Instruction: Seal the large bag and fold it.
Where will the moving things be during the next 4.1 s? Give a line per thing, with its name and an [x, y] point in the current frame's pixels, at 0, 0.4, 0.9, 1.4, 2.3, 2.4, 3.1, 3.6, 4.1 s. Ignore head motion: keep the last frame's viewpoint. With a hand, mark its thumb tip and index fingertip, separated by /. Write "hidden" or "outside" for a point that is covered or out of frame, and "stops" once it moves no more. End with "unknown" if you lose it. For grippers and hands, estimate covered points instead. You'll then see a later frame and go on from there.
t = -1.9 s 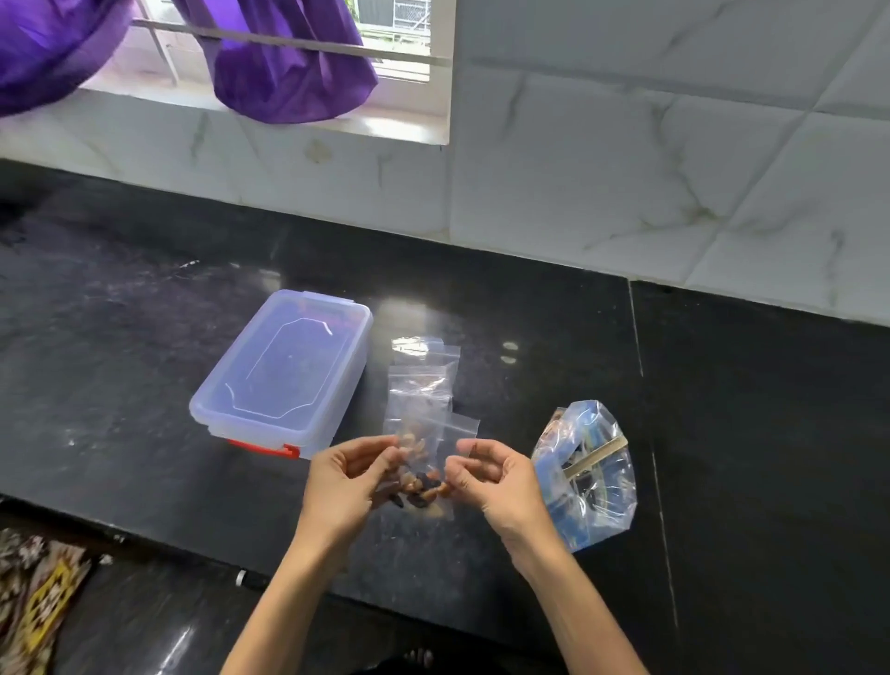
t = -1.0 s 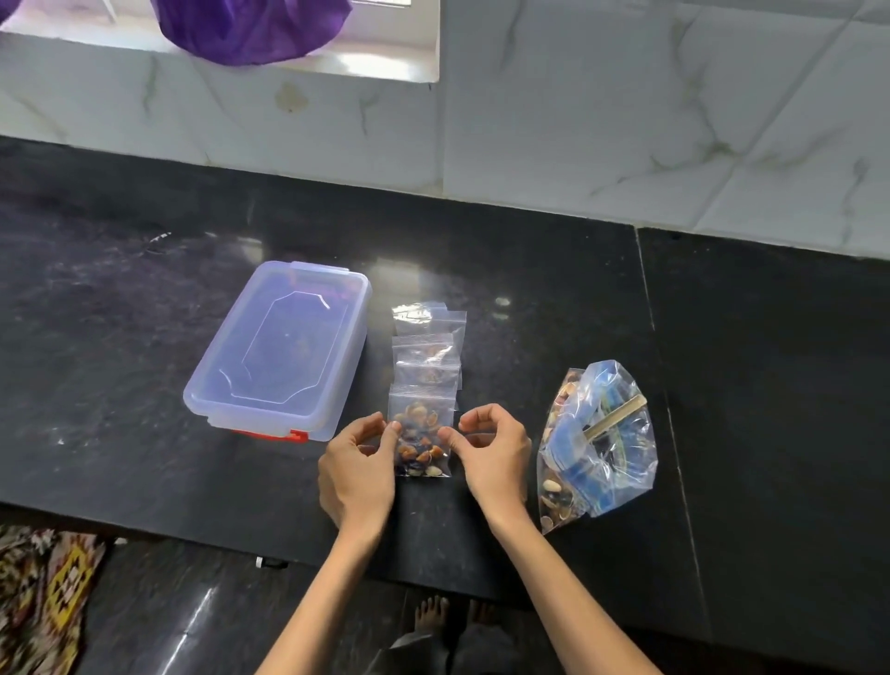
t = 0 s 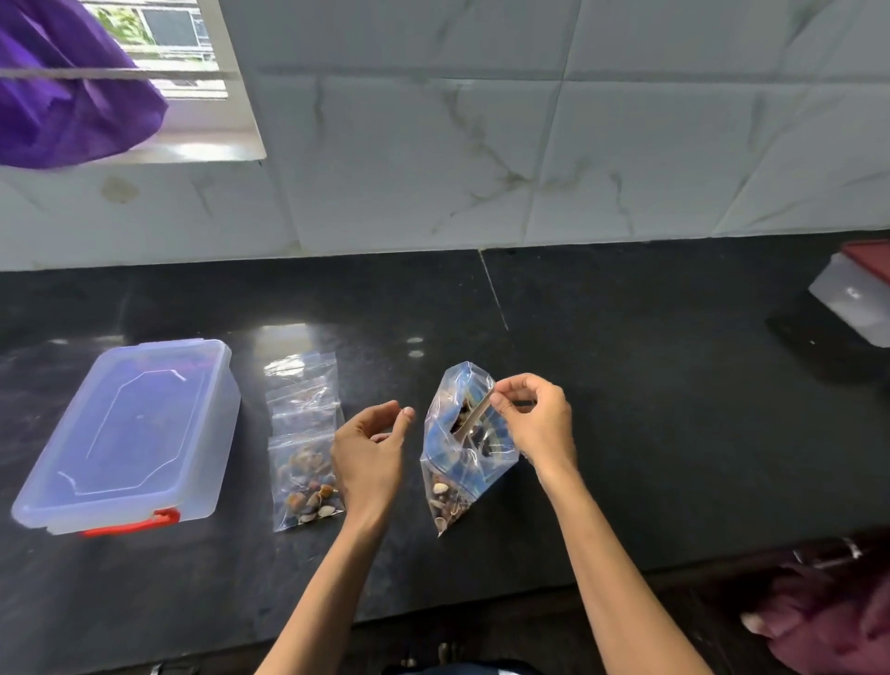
wooden spoon: [474, 416] [474, 414] [474, 413] [477, 412] [561, 387] [572, 417] [582, 436] [541, 412] [541, 412]
left hand: [411, 404]/[399, 399] [422, 384]/[412, 378] [428, 390]/[419, 385] [418, 391]/[409, 385] [501, 400]/[501, 393] [546, 424]/[551, 419] [560, 459]/[575, 465] [409, 382]/[418, 370] [434, 400]/[445, 433]
right hand: [494, 394]/[496, 386] [492, 396]/[495, 373] [482, 395]/[494, 383] [488, 390]/[480, 377] [553, 392]/[550, 394] [558, 417]/[555, 420] [570, 449]/[568, 442] [507, 387]/[506, 378] [506, 391]/[487, 420]

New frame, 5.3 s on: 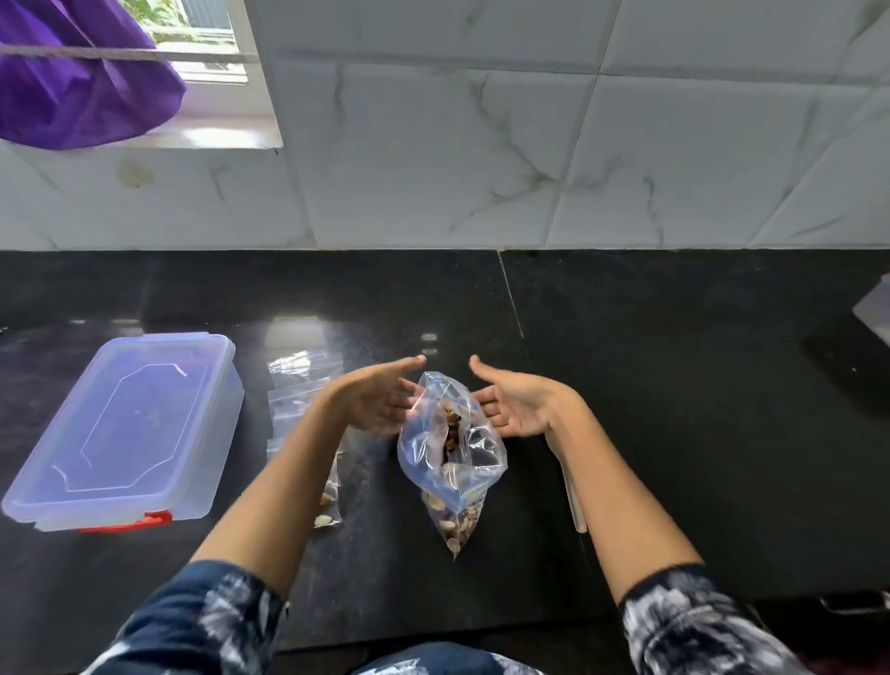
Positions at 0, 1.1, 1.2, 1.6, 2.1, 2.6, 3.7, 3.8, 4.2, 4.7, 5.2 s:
large blue-zip bag of nuts: [452, 457] [444, 438] [445, 432] [437, 434] [434, 436] [420, 440] [437, 451] [439, 450] [432, 453] [428, 461] [439, 460]
left hand: [431, 364]/[426, 400] [429, 387]/[431, 389] [405, 373]/[413, 380] [433, 332]/[451, 380] [439, 348]/[427, 356] [388, 417]/[413, 414] [444, 456]/[430, 403] [435, 446]/[418, 411] [444, 451]/[447, 437] [442, 465]/[427, 462] [424, 375]/[426, 393]
right hand: [467, 365]/[458, 408] [458, 395]/[464, 391] [471, 383]/[479, 377] [473, 340]/[445, 375] [450, 359]/[464, 362] [463, 443]/[441, 411] [458, 442]/[473, 407] [478, 435]/[491, 407] [461, 472]/[445, 432] [463, 459]/[473, 435] [488, 361]/[459, 389]

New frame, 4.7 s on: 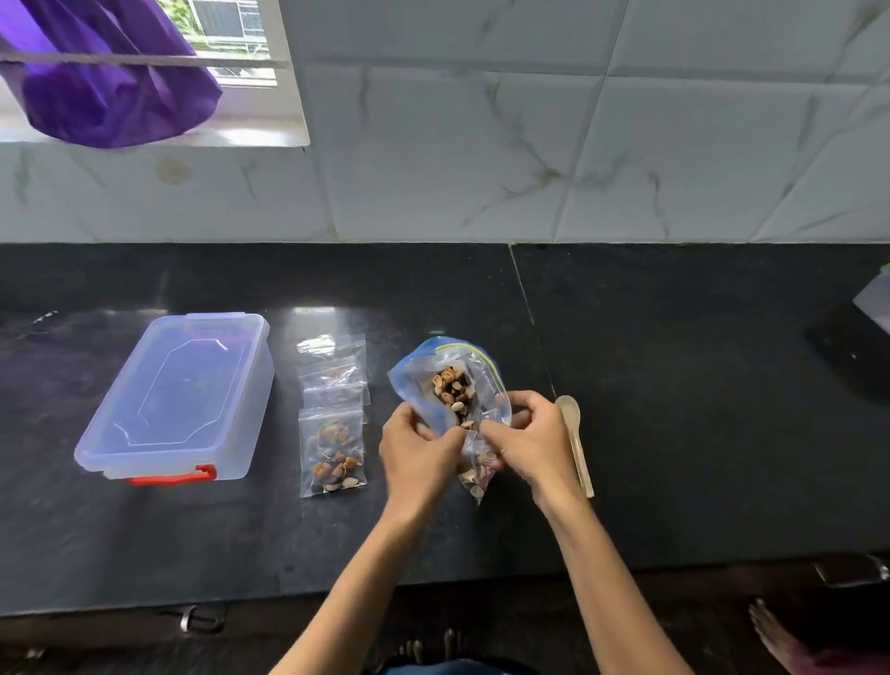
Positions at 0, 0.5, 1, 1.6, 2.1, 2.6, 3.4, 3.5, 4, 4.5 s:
large blue-zip bag of nuts: [456, 404] [466, 405] [459, 408] [465, 393] [464, 386] [468, 387] [468, 388] [466, 388] [481, 389] [470, 401]
left hand: [462, 428]/[448, 425] [445, 348]/[446, 365] [441, 361]/[434, 362] [440, 300]/[440, 306] [449, 392]/[451, 375] [450, 385]/[451, 365] [445, 406]/[426, 396] [453, 398]/[408, 402] [478, 415]/[467, 464] [461, 324]/[471, 320]
right hand: [480, 424]/[489, 404] [503, 336]/[476, 363] [483, 371]/[488, 362] [464, 301]/[466, 298] [479, 374]/[486, 362] [499, 394]/[491, 365] [488, 401]/[504, 381] [469, 409]/[497, 401] [485, 403]/[486, 388] [480, 353]/[493, 349]

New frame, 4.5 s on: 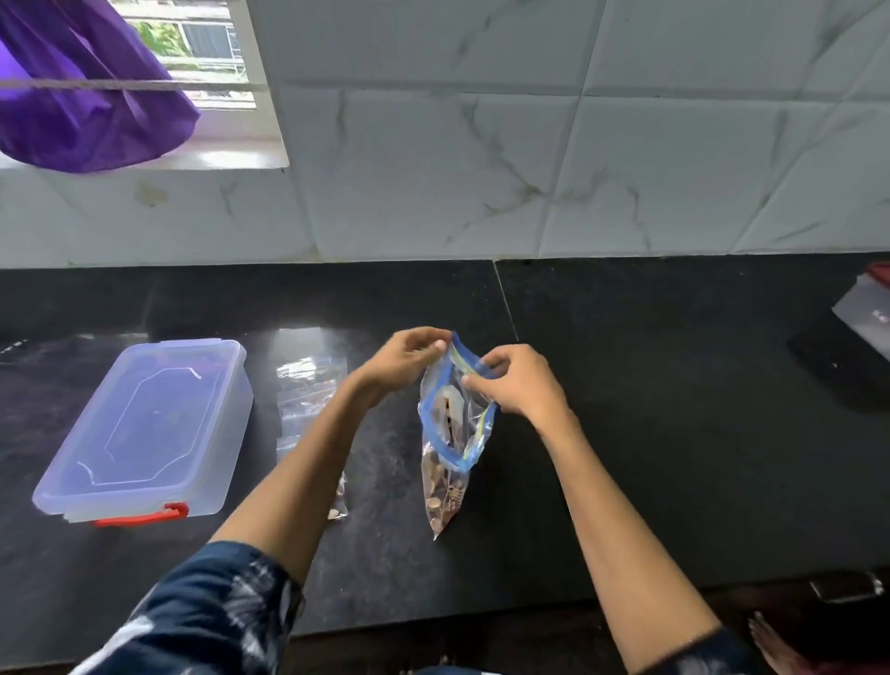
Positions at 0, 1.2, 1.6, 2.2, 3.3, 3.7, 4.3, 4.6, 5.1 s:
large blue-zip bag of nuts: [453, 425] [443, 336] [439, 377] [438, 380] [434, 375] [430, 373] [426, 374] [421, 371] [418, 375]
left hand: [442, 346]/[452, 341] [354, 268]/[359, 283] [357, 310]/[359, 322] [386, 319]/[392, 317] [366, 317]/[372, 328] [387, 329]/[391, 324] [403, 327]/[396, 329] [401, 322]/[393, 328] [426, 325]/[414, 328]
right hand: [462, 376]/[475, 370] [526, 310]/[533, 292] [521, 312]/[523, 302] [392, 326]/[398, 300] [389, 319]/[394, 321] [404, 314]/[410, 313] [416, 322]/[427, 322] [434, 318]/[442, 317] [454, 316]/[459, 314]

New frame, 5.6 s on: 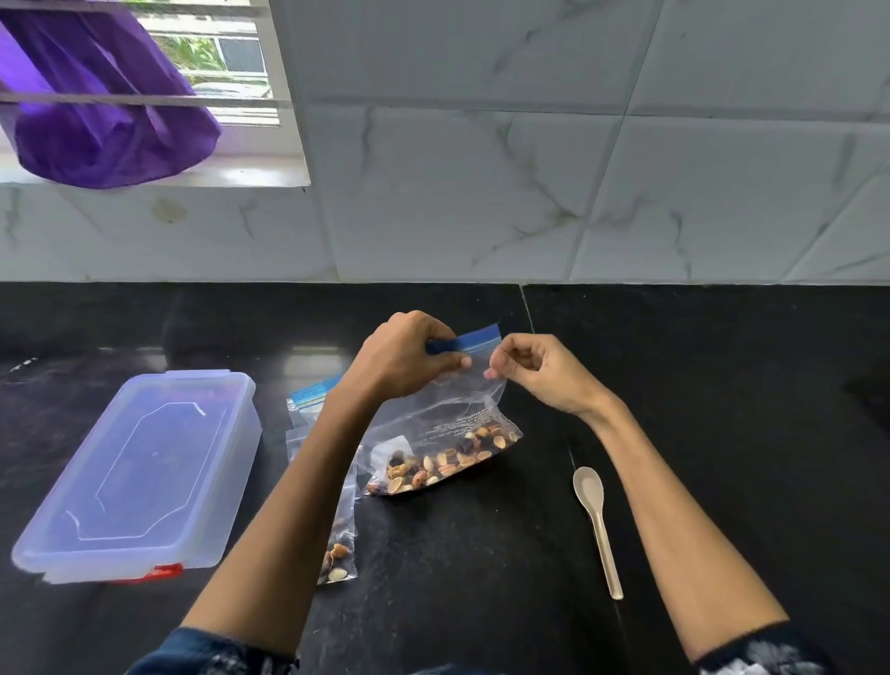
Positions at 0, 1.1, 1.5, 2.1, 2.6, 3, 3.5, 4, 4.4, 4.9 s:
large blue-zip bag of nuts: [431, 418] [469, 387] [469, 385] [472, 405] [477, 459] [476, 446] [481, 408] [477, 420] [477, 415] [478, 454]
left hand: [469, 353]/[460, 346] [410, 400]/[407, 407] [427, 431]/[408, 406] [420, 415]/[415, 410] [410, 478]/[431, 461] [412, 449]/[427, 437] [425, 407]/[397, 376] [437, 451]/[404, 411] [435, 443]/[410, 421] [394, 462]/[415, 464]
right hand: [487, 368]/[487, 369] [515, 400]/[509, 407] [518, 413]/[517, 412] [518, 402]/[517, 396] [531, 477]/[543, 479] [512, 448]/[512, 451] [518, 401]/[561, 361] [508, 449]/[541, 450] [509, 429]/[510, 422] [530, 466]/[520, 442]

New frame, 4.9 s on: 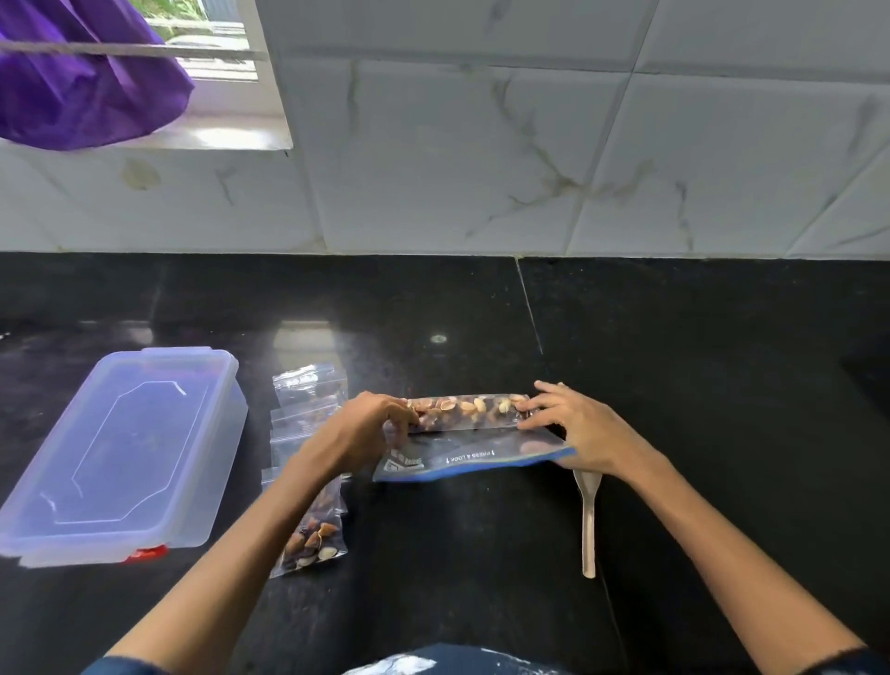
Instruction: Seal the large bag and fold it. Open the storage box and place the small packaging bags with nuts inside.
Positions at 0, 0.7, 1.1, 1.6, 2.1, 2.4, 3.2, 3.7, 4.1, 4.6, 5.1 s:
large blue-zip bag of nuts: [470, 433] [458, 403] [461, 409] [459, 428] [458, 428] [457, 430] [459, 403] [451, 404] stops
translucent storage box with red latch: [124, 457] [124, 457] [124, 457] [124, 457] [124, 457] [124, 457] [124, 457] [124, 457] [124, 457] [133, 453] [192, 377]
left hand: [384, 440]/[405, 442] [395, 392]/[375, 402] [401, 416]/[421, 407] [416, 441]/[416, 410] [393, 458]/[406, 438] [433, 480]/[413, 445] [445, 424]/[423, 375] [441, 402]/[409, 352] [73, 473]/outside [96, 515]/[46, 558] [57, 429]/[73, 410]
right hand: [522, 445]/[513, 421] [506, 393]/[523, 353] [509, 403]/[498, 394] [497, 433]/[494, 413] [500, 471]/[503, 440] [483, 451]/[502, 413] [481, 415]/[484, 372] [455, 393]/[458, 350] [277, 376]/[274, 327] [168, 359]/[186, 349] [294, 304]/[296, 300]

